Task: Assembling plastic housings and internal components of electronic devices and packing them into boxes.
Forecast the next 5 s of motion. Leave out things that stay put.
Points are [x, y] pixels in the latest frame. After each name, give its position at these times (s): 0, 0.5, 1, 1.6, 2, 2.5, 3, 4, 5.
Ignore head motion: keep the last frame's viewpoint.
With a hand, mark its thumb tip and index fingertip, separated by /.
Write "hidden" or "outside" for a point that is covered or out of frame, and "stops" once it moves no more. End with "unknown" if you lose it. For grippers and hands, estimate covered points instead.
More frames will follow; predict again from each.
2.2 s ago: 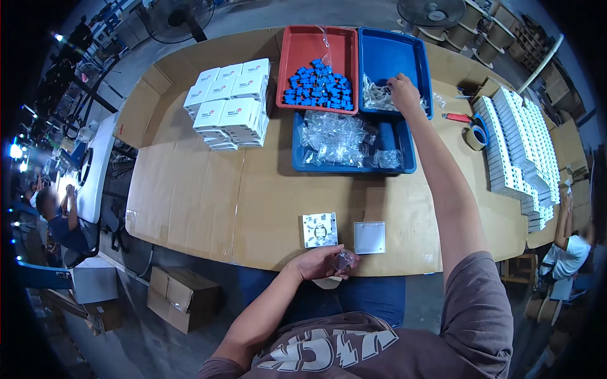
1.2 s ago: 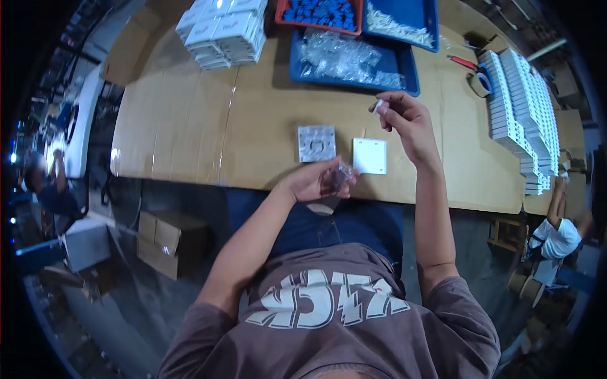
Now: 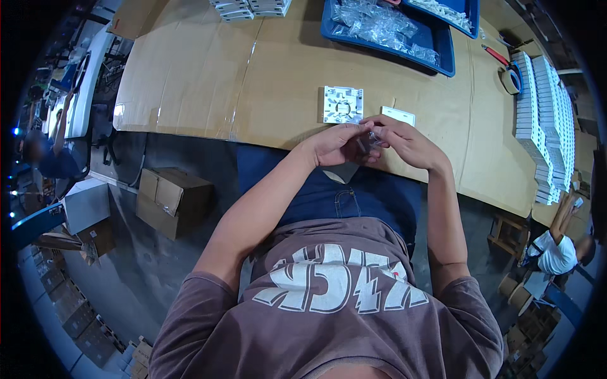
small white plastic wall plug: hidden hidden hidden hidden [425, 2] outside [392, 116] [374, 131] hidden
left hand: [368, 122]/[380, 133] [364, 119]/[385, 136] [362, 127]/[380, 142] [367, 131]/[384, 147] [366, 130]/[383, 146] [364, 133]/[381, 147] [367, 120]/[386, 137] [371, 122]/[384, 131] [370, 123]/[381, 131]
right hand: [377, 130]/[367, 133] [397, 98]/[390, 101] [442, 17]/[439, 14] [441, 6]/[438, 3] [425, 4]/[427, 1] outside [401, 117]/[394, 111] [381, 132]/[377, 130] [372, 128]/[365, 130]

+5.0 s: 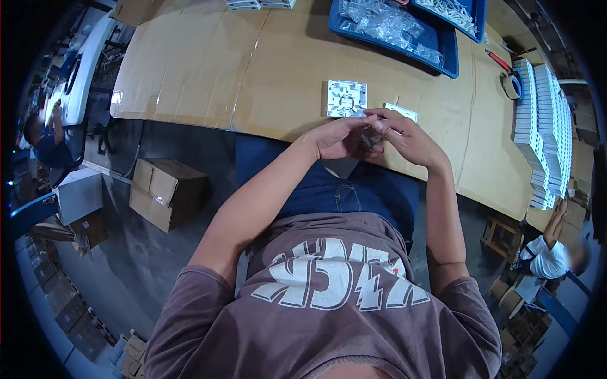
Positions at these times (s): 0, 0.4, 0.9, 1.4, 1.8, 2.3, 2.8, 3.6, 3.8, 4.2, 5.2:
small white plastic wall plug: hidden hidden hidden hidden hidden [442, 2] [470, 10] [385, 124] [378, 127] hidden hidden
left hand: [373, 119]/[383, 128] [371, 114]/[384, 126] [365, 121]/[381, 139] [370, 125]/[384, 145] [370, 124]/[385, 145] [371, 124]/[385, 144] [362, 126]/[377, 142] [368, 115]/[384, 129] [370, 116]/[385, 128] [372, 119]/[382, 128] [365, 122]/[383, 138]
right hand: [375, 124]/[367, 126] [378, 120]/[373, 125] [452, 35]/[451, 33] [445, 1]/outside [442, 0]/[444, 1] [443, 5]/[447, 5] [474, 17]/[469, 12] [395, 125]/[395, 120] [388, 131]/[383, 122] [381, 125]/[369, 127] [454, 35]/[451, 33]

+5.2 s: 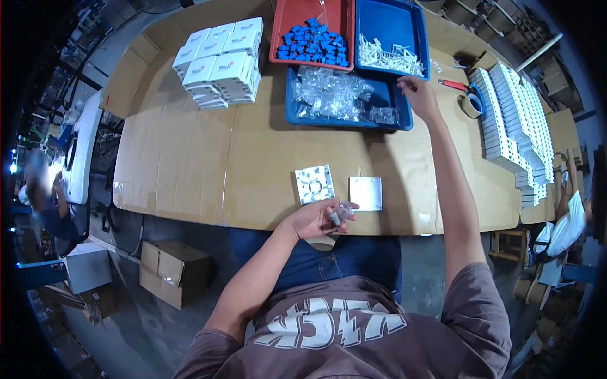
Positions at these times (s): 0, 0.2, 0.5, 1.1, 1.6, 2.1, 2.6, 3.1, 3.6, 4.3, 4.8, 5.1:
small clear plastic bag: [340, 213] [341, 215] [341, 217] [338, 216] [346, 197] [339, 202] [344, 192] [339, 193] [336, 194] [338, 199] stops
small white plastic wall plug: hidden hidden hidden [436, 71] [355, 183] hidden hidden hidden hidden hidden hidden hidden
left hand: [335, 198]/[354, 207] [336, 201]/[353, 211] [338, 203]/[355, 213] [332, 200]/[350, 208] [330, 185]/[355, 186] [335, 186]/[349, 191] [341, 195]/[344, 194] [332, 189]/[331, 185] [330, 190]/[329, 184] [332, 193]/[332, 191] stops
right hand: [401, 82]/[399, 81] [405, 57]/[404, 53] [398, 49]/[397, 46] [443, 75]/[442, 70] [365, 180]/[364, 176] [352, 200]/[350, 195] [352, 192]/[353, 183] [347, 190]/[351, 171] [349, 186]/[346, 181] [346, 190]/[343, 187] stops

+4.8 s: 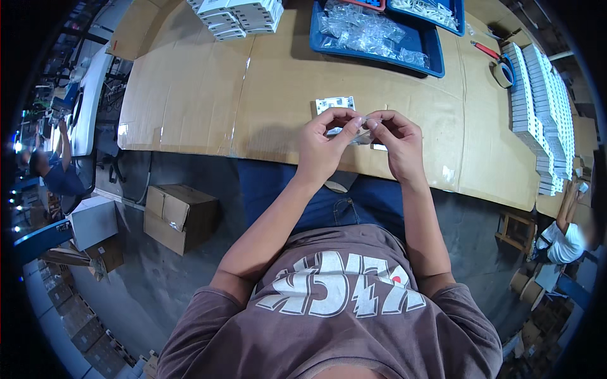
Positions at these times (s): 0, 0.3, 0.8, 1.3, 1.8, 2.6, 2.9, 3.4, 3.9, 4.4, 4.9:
small clear plastic bag: [362, 132] [363, 133] [362, 133] [356, 127] [360, 124] [365, 126] [363, 123] [363, 123] [360, 122] stops
left hand: [358, 122]/[357, 118] [359, 124]/[357, 121] [357, 121]/[356, 120] [340, 116]/[350, 121] [343, 121]/[346, 116] [349, 126]/[348, 121] [354, 131]/[356, 113] [354, 131]/[352, 120] [359, 134]/[356, 115] [355, 129]/[350, 107] [351, 125]/[353, 118]
right hand: [371, 122]/[368, 118] [371, 123]/[367, 120] [369, 125]/[365, 123] [367, 143]/[363, 134] [371, 130]/[370, 122] [363, 135]/[365, 115] [368, 131]/[368, 118] [367, 131]/[368, 116] [370, 124]/[370, 116] [369, 131]/[369, 121] [366, 132]/[366, 120]

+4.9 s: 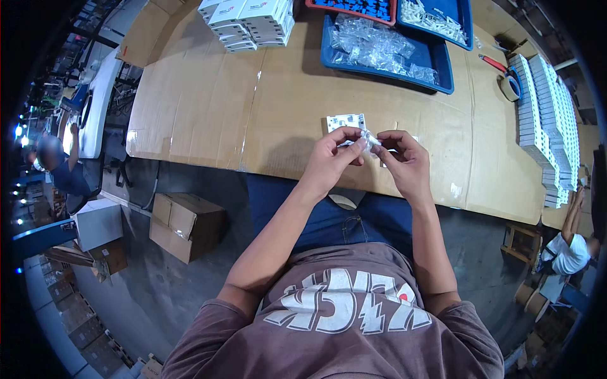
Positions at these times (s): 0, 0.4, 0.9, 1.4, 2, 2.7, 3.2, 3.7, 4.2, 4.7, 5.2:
small clear plastic bag: [370, 141] [370, 139] [364, 141] [352, 130] [353, 130] [351, 132] [350, 133] [348, 133] [349, 135] [353, 134] [353, 128]
left hand: [363, 143]/[364, 135] [359, 139]/[359, 128] [353, 144]/[355, 132] [341, 134]/[343, 123] [339, 131]/[340, 120] [339, 132]/[341, 125] [339, 134]/[337, 128] [337, 137]/[336, 132] [343, 154]/[337, 138] [342, 157]/[340, 139] [343, 151]/[330, 106]
right hand: [377, 150]/[378, 138] [380, 143]/[379, 133] [377, 144]/[373, 130] [366, 129]/[360, 122] [363, 135]/[363, 125] [363, 136]/[363, 125] [362, 137]/[362, 129] [361, 136]/[362, 132] [364, 137]/[363, 135] [372, 138]/[368, 134] [388, 121]/[386, 118]

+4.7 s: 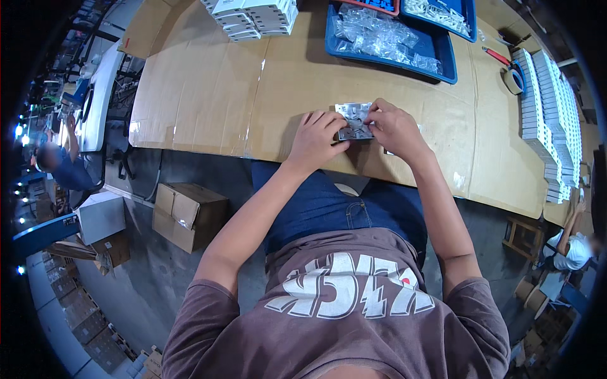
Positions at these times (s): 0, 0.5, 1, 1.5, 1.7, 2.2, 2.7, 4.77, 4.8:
blue plastic connector: hidden hidden hidden outside outside outside [412, 58] [345, 103] [344, 103]
left hand: [345, 144]/[343, 126] [346, 138]/[333, 93] [346, 141]/[335, 103] stops
right hand: [375, 125]/[371, 122] [391, 109]/[389, 106] outside outside outside outside [432, 65]/[417, 48] [350, 117]/[348, 105] [351, 117]/[349, 104]

